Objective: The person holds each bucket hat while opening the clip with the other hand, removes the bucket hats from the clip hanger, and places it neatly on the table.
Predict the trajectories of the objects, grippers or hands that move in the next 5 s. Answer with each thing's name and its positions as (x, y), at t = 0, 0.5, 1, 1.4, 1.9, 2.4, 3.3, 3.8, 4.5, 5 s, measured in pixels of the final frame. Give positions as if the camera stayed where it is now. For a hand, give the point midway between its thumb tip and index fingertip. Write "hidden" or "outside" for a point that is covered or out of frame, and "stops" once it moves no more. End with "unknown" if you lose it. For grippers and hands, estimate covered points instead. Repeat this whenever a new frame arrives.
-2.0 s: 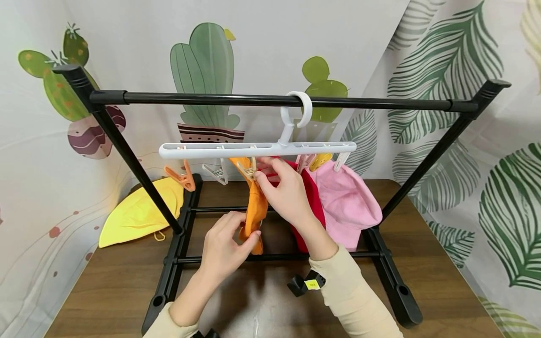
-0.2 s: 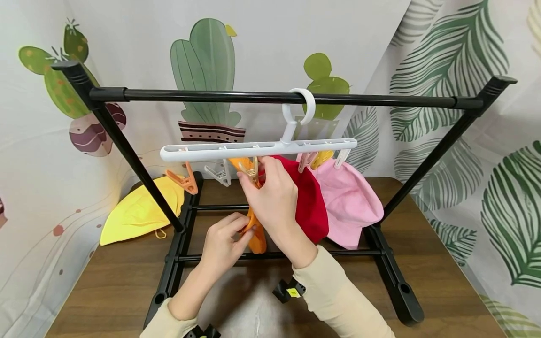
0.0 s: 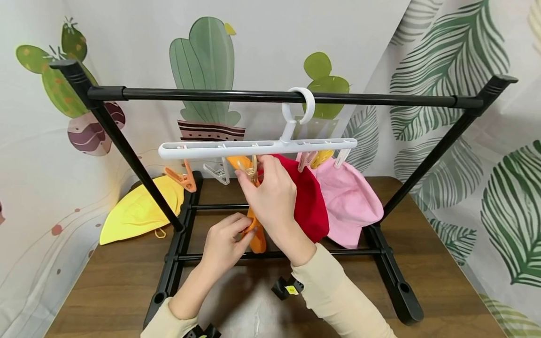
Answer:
orange bucket hat: (251, 214) (245, 206) (240, 206) (238, 228) (230, 227) (218, 235) (195, 237) (173, 242) (150, 247) (128, 250)
left hand: (256, 229) (248, 226) (242, 217) (231, 207) (224, 206) (213, 206) (186, 214) (164, 219) (131, 228) (101, 231)

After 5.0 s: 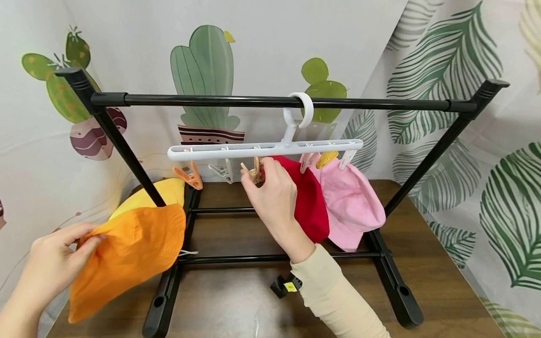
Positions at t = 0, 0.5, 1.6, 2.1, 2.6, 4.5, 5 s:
orange bucket hat: (128, 253) (116, 255) (104, 253) (101, 242) (106, 240) (121, 265) (115, 266)
left hand: (102, 234) (86, 235) (78, 232) (80, 220) (88, 220) (130, 277) (136, 284)

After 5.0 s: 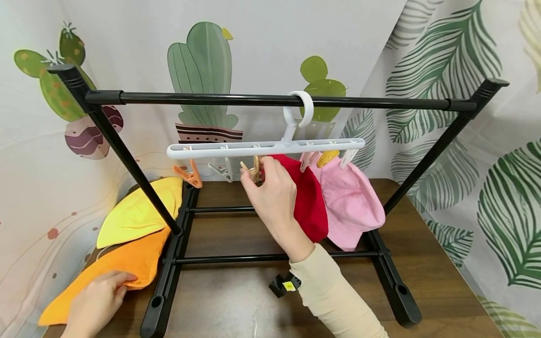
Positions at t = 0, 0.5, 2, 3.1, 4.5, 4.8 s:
orange bucket hat: (112, 268) (109, 268) (107, 271) (104, 278) stops
left hand: (133, 285) (137, 286) (147, 290) (154, 272) (179, 255) (186, 248)

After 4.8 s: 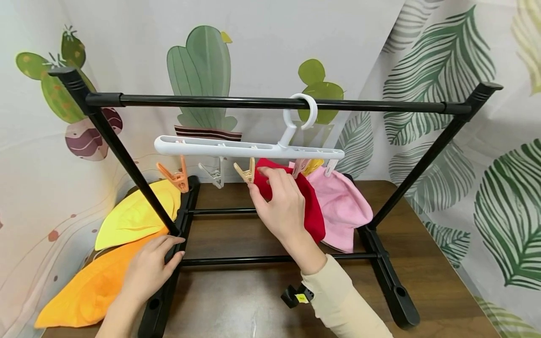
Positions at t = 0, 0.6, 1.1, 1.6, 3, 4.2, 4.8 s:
red bucket hat: (310, 206) (310, 206) (310, 206) (310, 206) (310, 206) (299, 203) (303, 206)
left hand: (185, 249) (204, 239) (215, 235) (226, 228) (263, 207) (282, 192) (290, 181)
right hand: (257, 177) (268, 192) (279, 203) (295, 210) (322, 218) (321, 226) (326, 226)

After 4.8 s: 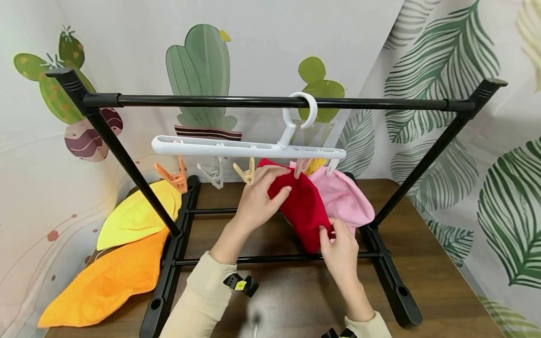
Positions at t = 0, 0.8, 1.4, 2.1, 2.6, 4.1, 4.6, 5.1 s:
red bucket hat: (303, 206) (312, 210) (314, 210) (315, 210) (318, 207) (319, 215) (328, 217) (336, 218)
left hand: (291, 180) (300, 162) (304, 164) (308, 165) (311, 166) (312, 162) stops
right hand: (327, 226) (338, 223) (345, 220) (353, 217) (355, 214) (359, 213) (371, 213) (382, 215)

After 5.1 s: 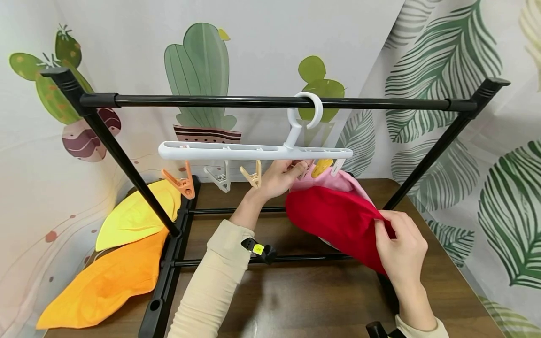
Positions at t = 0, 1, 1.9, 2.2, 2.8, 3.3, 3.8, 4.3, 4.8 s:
red bucket hat: (340, 223) (366, 230) (394, 238) (404, 241) (429, 247) (453, 252) (459, 252) (452, 249) (441, 242)
right hand: (383, 217) (415, 225) (460, 231) (474, 234) (505, 243) (526, 245) (529, 248) (514, 244) (503, 235)

